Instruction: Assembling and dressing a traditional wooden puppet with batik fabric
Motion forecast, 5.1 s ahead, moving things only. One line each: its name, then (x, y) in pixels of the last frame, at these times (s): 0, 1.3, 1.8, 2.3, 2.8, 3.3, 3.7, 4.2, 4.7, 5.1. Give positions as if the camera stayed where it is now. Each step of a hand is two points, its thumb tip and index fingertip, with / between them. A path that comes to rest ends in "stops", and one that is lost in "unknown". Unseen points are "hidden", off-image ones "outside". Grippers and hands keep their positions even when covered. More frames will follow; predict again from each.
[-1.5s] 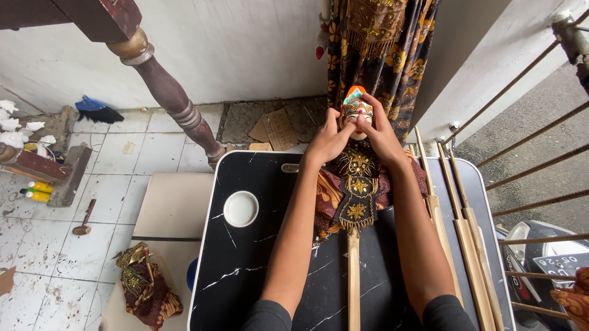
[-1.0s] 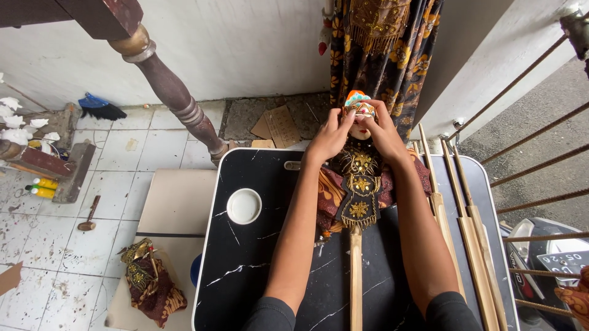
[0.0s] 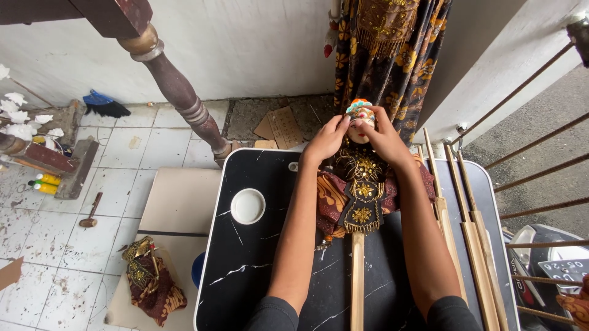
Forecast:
wooden rod puppet with crowned head and maroon batik skirt: (364, 177) (361, 176) (361, 176) (360, 177) (360, 177) (360, 177) (366, 178) (372, 179) (379, 165) (383, 152)
left hand: (353, 114)/(343, 118) (347, 120)/(346, 118) (344, 120)/(343, 118) (347, 121)/(343, 122) (350, 122)/(337, 124) (353, 163)/(337, 151) (358, 169)/(338, 159) (349, 162)/(342, 152) (361, 134)/(356, 128) (362, 114)/(360, 106)
right hand: (350, 121)/(359, 108) (352, 115)/(359, 104) (359, 113)/(365, 106) (355, 115)/(361, 104) (358, 114)/(363, 102) (355, 119)/(364, 110) (358, 118)/(369, 110) (366, 119)/(375, 107) (398, 105)/(405, 89) (396, 106)/(419, 74)

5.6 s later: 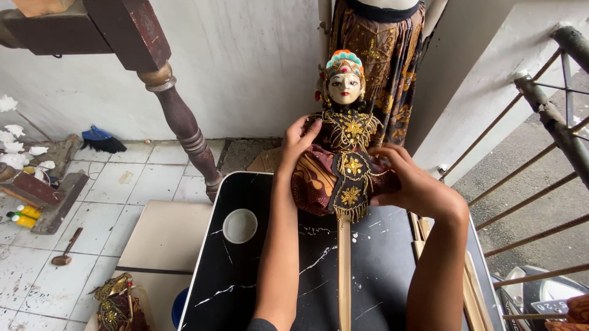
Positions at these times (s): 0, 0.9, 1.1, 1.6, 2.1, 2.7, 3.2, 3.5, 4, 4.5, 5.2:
wooden rod puppet with crowned head and maroon batik skirt: (348, 154) (342, 149) (340, 147) (331, 151) (328, 149) (337, 151) (353, 158) (357, 158) (406, 143) (415, 141) (421, 149)
left hand: (319, 123)/(320, 118) (308, 117)/(307, 108) (304, 115)/(306, 107) (297, 115)/(299, 110) (293, 112)/(294, 105) (302, 113)/(303, 104) (325, 116)/(327, 106) (337, 119)/(331, 99) (352, 178)/(345, 180) (316, 185)/(326, 164) (317, 183)/(317, 181)
right hand: (368, 202)/(371, 154) (393, 205)/(394, 189) (367, 220)/(364, 178) (379, 242)/(359, 201) (351, 237)/(340, 210) (369, 165)/(370, 155) (374, 149)/(366, 155) (371, 146)/(367, 134) (428, 129)/(424, 130) (450, 129)/(440, 128) (447, 137)/(435, 141)

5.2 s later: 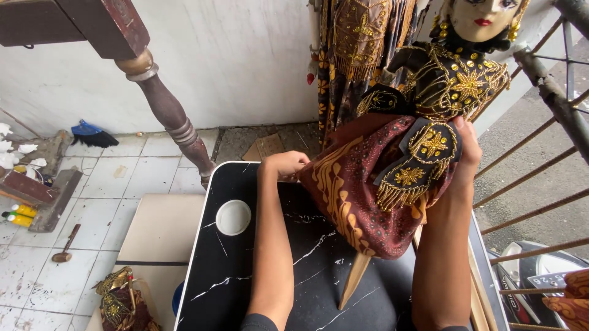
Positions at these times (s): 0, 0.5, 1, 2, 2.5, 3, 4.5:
wooden rod puppet with crowned head and maroon batik skirt: (419, 131) (406, 133) (373, 138) (360, 146) (357, 144) (316, 133) (349, 120)
left hand: (312, 171)/(312, 169) (332, 171)/(343, 165) (316, 110)/(316, 113) (366, 117)/(359, 109) (361, 119)/(352, 107) (299, 103)/(293, 93) (314, 122)/(298, 101)
right hand: (446, 117)/(433, 122) (425, 115)/(415, 120) (401, 126)/(395, 128) (375, 134)/(366, 116) (374, 129)/(363, 129) (381, 202)/(389, 188) (338, 177)/(330, 170)

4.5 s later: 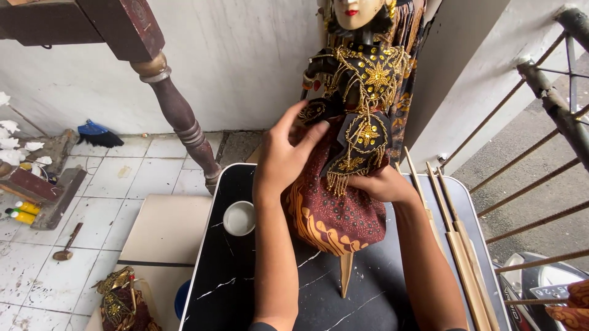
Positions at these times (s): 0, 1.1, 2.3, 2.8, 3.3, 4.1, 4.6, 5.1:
wooden rod puppet with crowned head and maroon batik skirt: (357, 124) (326, 102) (159, 181) (156, 203) (182, 230) (202, 254) (195, 257) (229, 248)
left hand: (325, 124)/(309, 104) (249, 125)/(246, 100) (8, 282)/(13, 277) (58, 271)/(56, 267) (118, 269)/(114, 266) (151, 275)/(147, 270) (128, 262)/(120, 263) (95, 224)/(106, 225)
right hand: (345, 180)/(336, 172) (280, 161)/(268, 162) (93, 249)/(103, 252) (56, 265)/(84, 257) (120, 264)/(129, 264) (144, 266)/(153, 255) (153, 249)/(157, 247) (120, 205)/(121, 216)

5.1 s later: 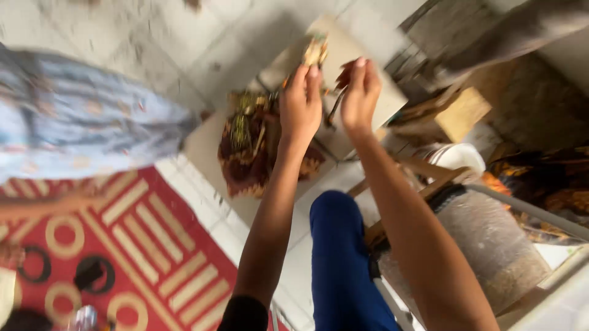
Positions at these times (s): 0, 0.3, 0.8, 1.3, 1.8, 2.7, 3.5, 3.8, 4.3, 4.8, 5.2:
left hand: (314, 70)/(318, 78) outside unknown
right hand: (362, 59)/(343, 74) outside unknown

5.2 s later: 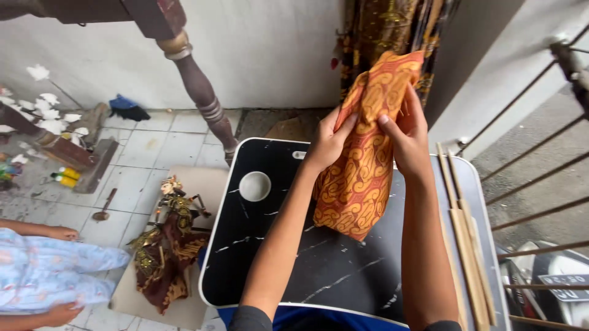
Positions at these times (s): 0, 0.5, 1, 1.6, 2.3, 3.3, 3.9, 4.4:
orange and red batik cloth: (365, 147) (337, 147) (346, 138) (322, 153) (328, 160) (326, 151) (333, 148) (332, 150)
left hand: (358, 114)/(364, 99) (335, 118)/(316, 88) (328, 167)/(340, 128) (293, 106)/(300, 111) (292, 121)/(300, 109) (292, 103)/(310, 86) (304, 110)/(296, 96) (305, 100)/(314, 112)
right hand: (381, 117)/(406, 77) (340, 133)/(346, 107) (359, 119)/(367, 102) (333, 173)/(348, 109) (384, 124)/(381, 111) (376, 116)/(383, 96) (375, 131)/(364, 108) (366, 131)/(370, 105)

